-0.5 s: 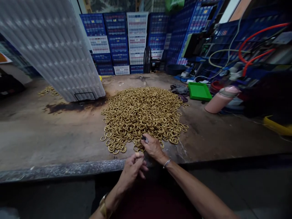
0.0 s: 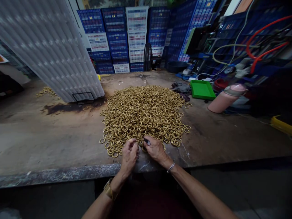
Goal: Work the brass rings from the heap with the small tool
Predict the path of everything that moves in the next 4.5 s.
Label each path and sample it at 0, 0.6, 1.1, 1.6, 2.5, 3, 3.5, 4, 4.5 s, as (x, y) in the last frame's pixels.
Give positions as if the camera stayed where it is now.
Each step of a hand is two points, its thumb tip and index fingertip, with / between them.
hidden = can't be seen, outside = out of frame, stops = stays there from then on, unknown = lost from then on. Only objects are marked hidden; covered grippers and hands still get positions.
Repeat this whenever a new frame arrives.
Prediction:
small dark-tipped hand tool: (147, 141) (150, 139) (150, 144) (150, 144) (154, 145) (146, 146) (151, 145) (152, 145) (151, 147)
small bunch of brass rings: hidden (141, 138) (141, 149) (141, 153) (136, 157) (133, 160) (139, 150) (142, 146) (142, 150)
left hand: (137, 142)/(137, 140) (138, 143)/(140, 136) (140, 150)/(143, 150) (141, 155)/(142, 157) (136, 155)/(135, 157) (134, 154)/(132, 159) (140, 151)/(141, 149) (142, 147)/(143, 145) unknown
right hand: (145, 142)/(142, 139) (143, 140)/(143, 139) (141, 147)/(143, 147) (142, 147)/(143, 152) (152, 146)/(151, 146) (146, 150)/(146, 147) (148, 147)/(149, 149) (145, 146)/(146, 147) (142, 148)/(145, 153)

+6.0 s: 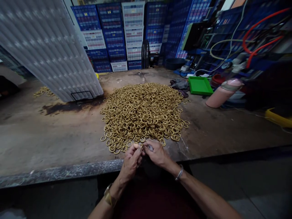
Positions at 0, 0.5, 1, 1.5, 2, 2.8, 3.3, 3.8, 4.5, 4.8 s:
small dark-tipped hand tool: (149, 147) (145, 151) (146, 150) (148, 145) (152, 141) (149, 150) (143, 148) (142, 137) (147, 147) (147, 142)
small bunch of brass rings: (141, 149) (140, 150) (130, 163) (132, 162) (142, 151) (141, 152) (139, 154) (133, 164) (138, 150) (138, 149)
left hand: (141, 147)/(141, 152) (141, 149)/(140, 154) (131, 149)/(133, 149) (136, 149)/(136, 150) (143, 150)/(144, 149) (140, 149)/(141, 154) (140, 151)/(140, 158) (135, 151)/(137, 152) (140, 148)/(141, 152) (140, 149)/(142, 151)
right hand: (145, 147)/(144, 150) (148, 153)/(145, 155) (145, 153)/(145, 148) (146, 147)/(144, 145) (144, 144)/(146, 146) (146, 150)/(145, 154) (147, 151)/(144, 150) (143, 140)/(145, 139) (141, 147)/(140, 148) (140, 144)/(141, 150)

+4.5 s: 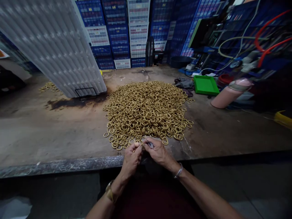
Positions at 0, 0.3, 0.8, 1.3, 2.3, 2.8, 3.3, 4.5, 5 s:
small dark-tipped hand tool: (150, 145) (150, 140) (150, 140) (145, 150) (145, 136) (148, 144) (150, 142) (146, 142) (146, 140)
small bunch of brass rings: (141, 147) (141, 146) (142, 148) (141, 150) (133, 158) (140, 148) (140, 155) (130, 156) (132, 157)
left hand: (143, 145)/(144, 149) (143, 146)/(145, 148) (141, 146)/(142, 152) (142, 146)/(141, 153) (135, 148)/(137, 147) (141, 145)/(141, 146) (143, 147)/(144, 151) (131, 143)/(132, 147) (134, 146)/(135, 148)
right hand: (144, 144)/(143, 145) (143, 141)/(144, 147) (144, 141)/(145, 146) (147, 152)/(144, 154) (146, 139)/(146, 136) (145, 145)/(144, 144) (143, 143)/(144, 146) (144, 143)/(144, 141) (148, 143)/(145, 140)

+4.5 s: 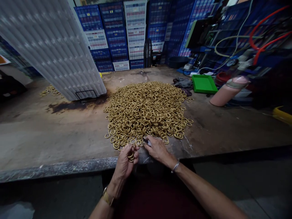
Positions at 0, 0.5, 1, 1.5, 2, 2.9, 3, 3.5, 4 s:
small dark-tipped hand tool: (147, 142) (147, 140) (147, 144) (150, 143) (150, 143) (145, 145) (147, 140) (140, 140) (147, 141)
small bunch of brass rings: (131, 156) (133, 157) (136, 152) (142, 147) (142, 147) (141, 151) (140, 154) (130, 160) (136, 150)
left hand: (132, 143)/(134, 147) (135, 146)/(136, 148) (138, 145)/(137, 146) (143, 146)/(144, 151) (144, 147)/(145, 151) (141, 149)/(142, 155) (140, 151)/(140, 156) (132, 150)/(134, 149) (137, 145)/(137, 144)

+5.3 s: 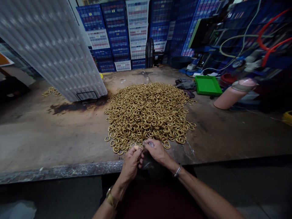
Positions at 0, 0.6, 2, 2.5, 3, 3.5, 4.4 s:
small dark-tipped hand tool: (150, 144) (146, 146) (141, 155) (145, 146) (141, 148) (150, 143) (148, 145)
small bunch of brass rings: (141, 149) (140, 152) (133, 161) (134, 163) (127, 162) (130, 162) (133, 156)
left hand: (142, 148)/(142, 152) (144, 151)/(143, 157) (134, 150)/(134, 153) (135, 153)/(136, 156) (129, 151)/(129, 151) (132, 151)/(132, 152) (140, 152)/(141, 154)
right hand: (145, 144)/(145, 149) (149, 150)/(145, 149) (142, 157)/(140, 157) (146, 149)/(145, 149) (142, 152)/(141, 148) (144, 147)/(145, 147) (141, 148)/(143, 151)

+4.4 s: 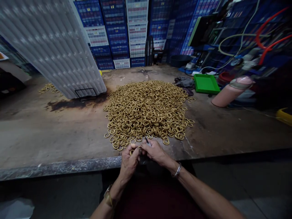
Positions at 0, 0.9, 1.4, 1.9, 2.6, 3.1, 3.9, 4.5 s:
small dark-tipped hand tool: (147, 141) (143, 150) (143, 142) (140, 142) (153, 141) (150, 141) (146, 149) (147, 136)
small bunch of brass rings: (133, 151) (133, 153) (146, 172) hidden hidden hidden hidden hidden
left hand: (140, 147)/(141, 149) (138, 148)/(140, 155) (148, 172)/(147, 178) unknown
right hand: (141, 144)/(143, 147) (144, 152)/(141, 153) (144, 144)/(142, 141) (144, 144)/(141, 142) (147, 149)/(149, 149) (144, 145)/(147, 147) (148, 151)/(145, 154) (148, 138)/(149, 136)

